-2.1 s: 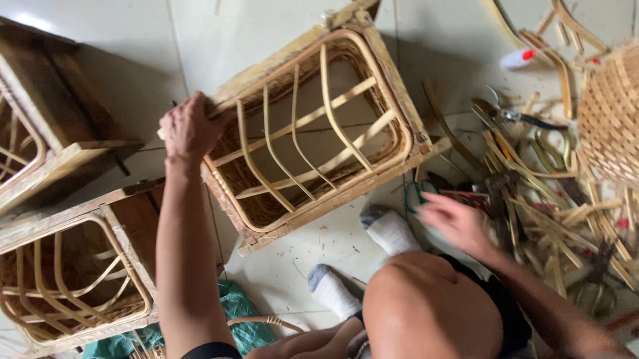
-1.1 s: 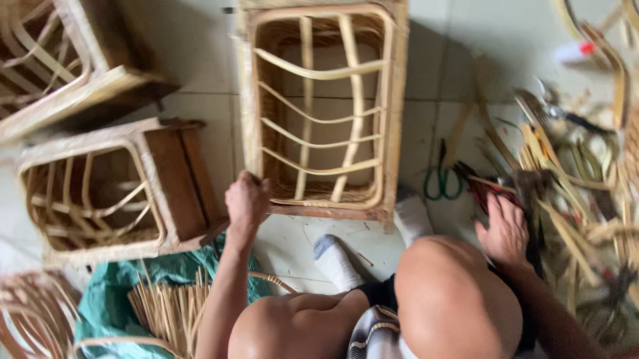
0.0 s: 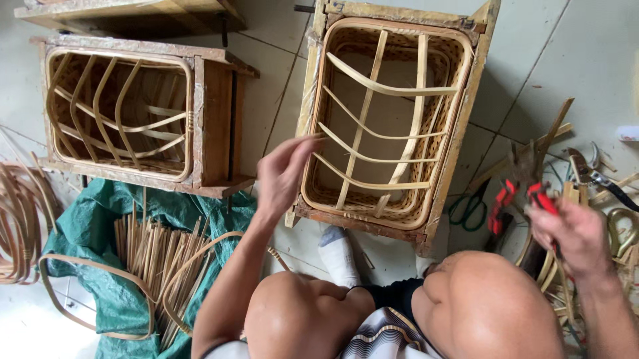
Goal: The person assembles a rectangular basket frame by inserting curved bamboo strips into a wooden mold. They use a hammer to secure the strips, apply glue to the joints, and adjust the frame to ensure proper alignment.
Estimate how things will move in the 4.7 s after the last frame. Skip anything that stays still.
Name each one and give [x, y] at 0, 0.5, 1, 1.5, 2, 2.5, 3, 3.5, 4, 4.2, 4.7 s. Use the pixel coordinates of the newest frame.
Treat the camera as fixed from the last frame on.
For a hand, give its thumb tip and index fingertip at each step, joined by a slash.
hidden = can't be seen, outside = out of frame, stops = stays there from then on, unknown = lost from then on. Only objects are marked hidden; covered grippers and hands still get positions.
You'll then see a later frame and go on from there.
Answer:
wooden mold with woven basket: [387, 125] [387, 125] [377, 124] [379, 120] [383, 116] [386, 116] [384, 112] [382, 110] [380, 117] [381, 117] [387, 127]
red-handled pliers: [521, 189] [377, 125] [362, 40] [355, 46] [353, 45] [353, 45] [348, 41] outside [496, 98] stops
curved bamboo strip: [389, 91] [389, 91] [389, 91] [389, 91] [389, 91] [389, 91] [389, 91] [389, 91] [389, 91] [378, 77] [400, 94]
left hand: [313, 149]/[314, 134] [378, 124]/[383, 113] [311, 70]/[297, 50] [308, 70]/[295, 49] [311, 68]/[297, 48] [311, 68]/[298, 48] [308, 65]/[297, 45] [309, 61]/[293, 45] [315, 104]/[283, 58] [313, 99]/[293, 73] [320, 99]/[305, 87]
right hand: [534, 214]/[537, 218] [388, 164]/[384, 147] [390, 68]/[375, 59] [383, 71]/[370, 63] [383, 69]/[367, 62] [377, 65]/[371, 68] [374, 61]/[395, 60] [489, 31]/[519, 45] [501, 52]/[504, 62] [335, 46]/[341, 48] [313, 66]/[341, 75]

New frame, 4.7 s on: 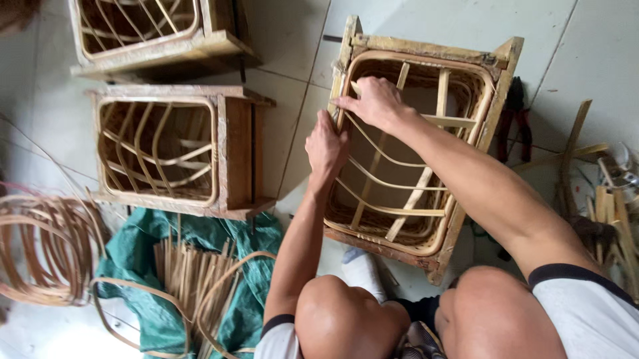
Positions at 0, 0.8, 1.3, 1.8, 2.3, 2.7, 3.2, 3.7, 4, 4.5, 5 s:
red-handled pliers: [515, 118] [515, 118] [515, 118] [560, 115] [397, 108] [380, 100] [376, 101] [383, 91] [378, 89] [374, 86] [376, 95]
curved bamboo strip: [419, 118] [396, 116] hidden hidden hidden hidden hidden hidden hidden hidden hidden
left hand: [343, 131]/[329, 121] [353, 125]/[335, 125] [341, 141]/[334, 117] [353, 111]/[340, 91] [348, 106]/[339, 89] [351, 103]/[341, 85] [351, 103]/[342, 88] [362, 92]/[342, 68] [355, 87]/[342, 68] [355, 83]/[343, 70] [349, 65]/[343, 45]
right hand: [335, 101]/[362, 107] [351, 113]/[365, 127] [546, 142]/[569, 117] [545, 130]/[549, 136] [424, 130]/[409, 119] [413, 119]/[399, 109] [405, 116]/[424, 115] [407, 116]/[397, 105] [405, 115]/[392, 108] [405, 105]/[411, 108] [386, 116]/[380, 107]

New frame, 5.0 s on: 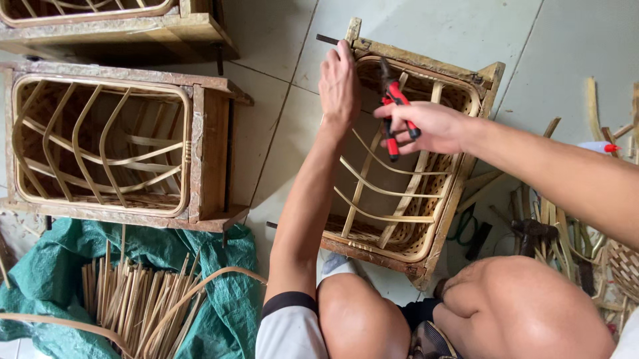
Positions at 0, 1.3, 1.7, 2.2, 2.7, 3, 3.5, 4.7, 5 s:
wooden mold with woven basket: [399, 160] [400, 157] [394, 161] [392, 163] [390, 159] [386, 162] [396, 163] [385, 173] [379, 165]
red-handled pliers: [395, 100] [389, 86] [388, 98] [379, 102] [374, 122] [405, 137] [435, 112] [490, 154] [490, 154]
dark metal hammer: [531, 237] [531, 237] [531, 237] [531, 237] [531, 237] [531, 237] [531, 237] [521, 272] [519, 278]
left hand: [345, 71]/[342, 50] [350, 81]/[337, 46] [355, 85]/[338, 58] [337, 120]/[329, 95] [323, 156]/[317, 133] [322, 156]/[311, 134] [402, 60]/[388, 71] [325, 189]/[313, 157] [324, 194]/[310, 156]
right hand: [391, 124]/[378, 115] [394, 110]/[386, 118] [391, 124]/[385, 123] [387, 131]/[399, 134] [392, 151]/[380, 146] [410, 166]/[394, 160] [433, 135]/[417, 125] [490, 171]/[498, 163] [512, 253]/[531, 249]

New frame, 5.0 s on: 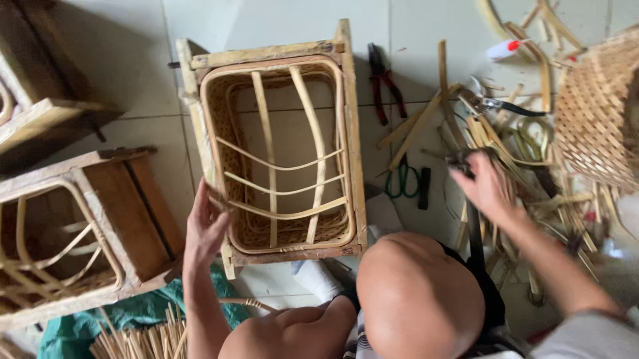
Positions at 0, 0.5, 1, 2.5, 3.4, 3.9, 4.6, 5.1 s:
wooden mold with woven basket: [278, 155] [293, 149] [291, 143] [296, 151] [290, 157] [290, 153] [285, 135] [278, 129]
curved bamboo strip: hidden hidden hidden hidden [459, 85] [354, 75] [252, 78] [255, 90]
dark metal hammer: [471, 194] [488, 168] [284, 31] [460, 175] [457, 181] stops
left hand: [230, 211]/[203, 180] [220, 101]/[193, 89] [207, 95]/[188, 82] [242, 203]/[208, 180] [244, 231]/[207, 201] [225, 220]/[194, 197] [206, 110]/[171, 94] [202, 108]/[163, 85]
right hand: [456, 173]/[473, 161] [474, 168]/[478, 173] [288, 46]/[294, 52] [452, 185]/[458, 172] [467, 80]/[455, 78] outside [192, 86]/[179, 81] [198, 100]/[191, 94]

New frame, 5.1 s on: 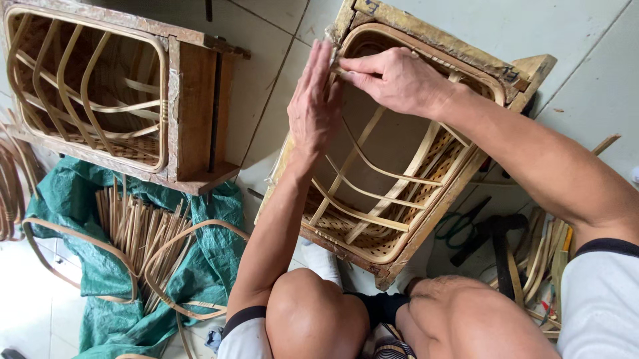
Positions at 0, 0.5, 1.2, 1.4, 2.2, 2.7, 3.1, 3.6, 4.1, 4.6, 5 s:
wooden mold with woven basket: [391, 145] [371, 157] [369, 135] [357, 134] [375, 144] [370, 168] [367, 167] [374, 164] [379, 158] [376, 158] [372, 155]
curved bamboo strip: [407, 105] [557, 124] [486, 199] [474, 201] [611, 245] [465, 187] [457, 184] [459, 173] [460, 174] stops
left hand: [339, 85]/[324, 46] [322, 92]/[294, 57] [298, 164]/[290, 143] [290, 150]/[281, 133] [463, 182]/[455, 158] [425, 243]/[425, 222] [422, 243]/[427, 221] [423, 226]/[429, 207] [427, 101]/[435, 75] [410, 99]/[444, 78] [407, 98]/[446, 81]
right hand: [350, 82]/[341, 67] [581, 37]/[562, 78] [505, 202]/[499, 203] [493, 197]/[491, 197] outside/[631, 160] [447, 111]/[445, 88] [450, 107]/[455, 82] [443, 113]/[451, 88] [442, 114]/[446, 92] [441, 117]/[440, 99] [438, 118]/[438, 99]

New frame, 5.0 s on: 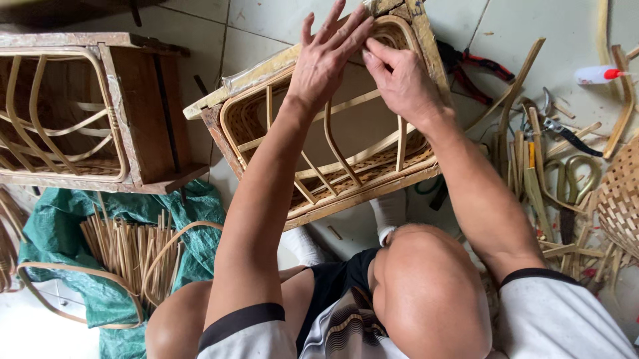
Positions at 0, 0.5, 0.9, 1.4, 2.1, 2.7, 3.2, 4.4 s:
wooden mold with woven basket: [324, 115] [323, 114] [326, 114] [326, 101] [334, 111] [352, 104] [351, 90] [330, 94]
curved bamboo strip: [397, 105] [395, 105] [397, 107] [400, 104] [406, 107] [388, 93] stops
dark metal hammer: [494, 218] [494, 218] [494, 218] [494, 218] [494, 218] [494, 218] [494, 218] [443, 226]
left hand: [342, 48]/[371, 17] [343, 52]/[368, 19] [325, 48]/[346, 27] [345, 56]/[367, 22] [214, 108]/[214, 90] [262, 192]/[250, 170] [251, 173]/[242, 153] [237, 190]/[228, 173]
right hand: [367, 55]/[366, 37] [367, 58]/[363, 41] [369, 58]/[369, 40] [371, 49]/[368, 31] [382, 60]/[387, 48] [485, 111]/[487, 95] [477, 115]/[469, 116] [398, 305]/[395, 292]

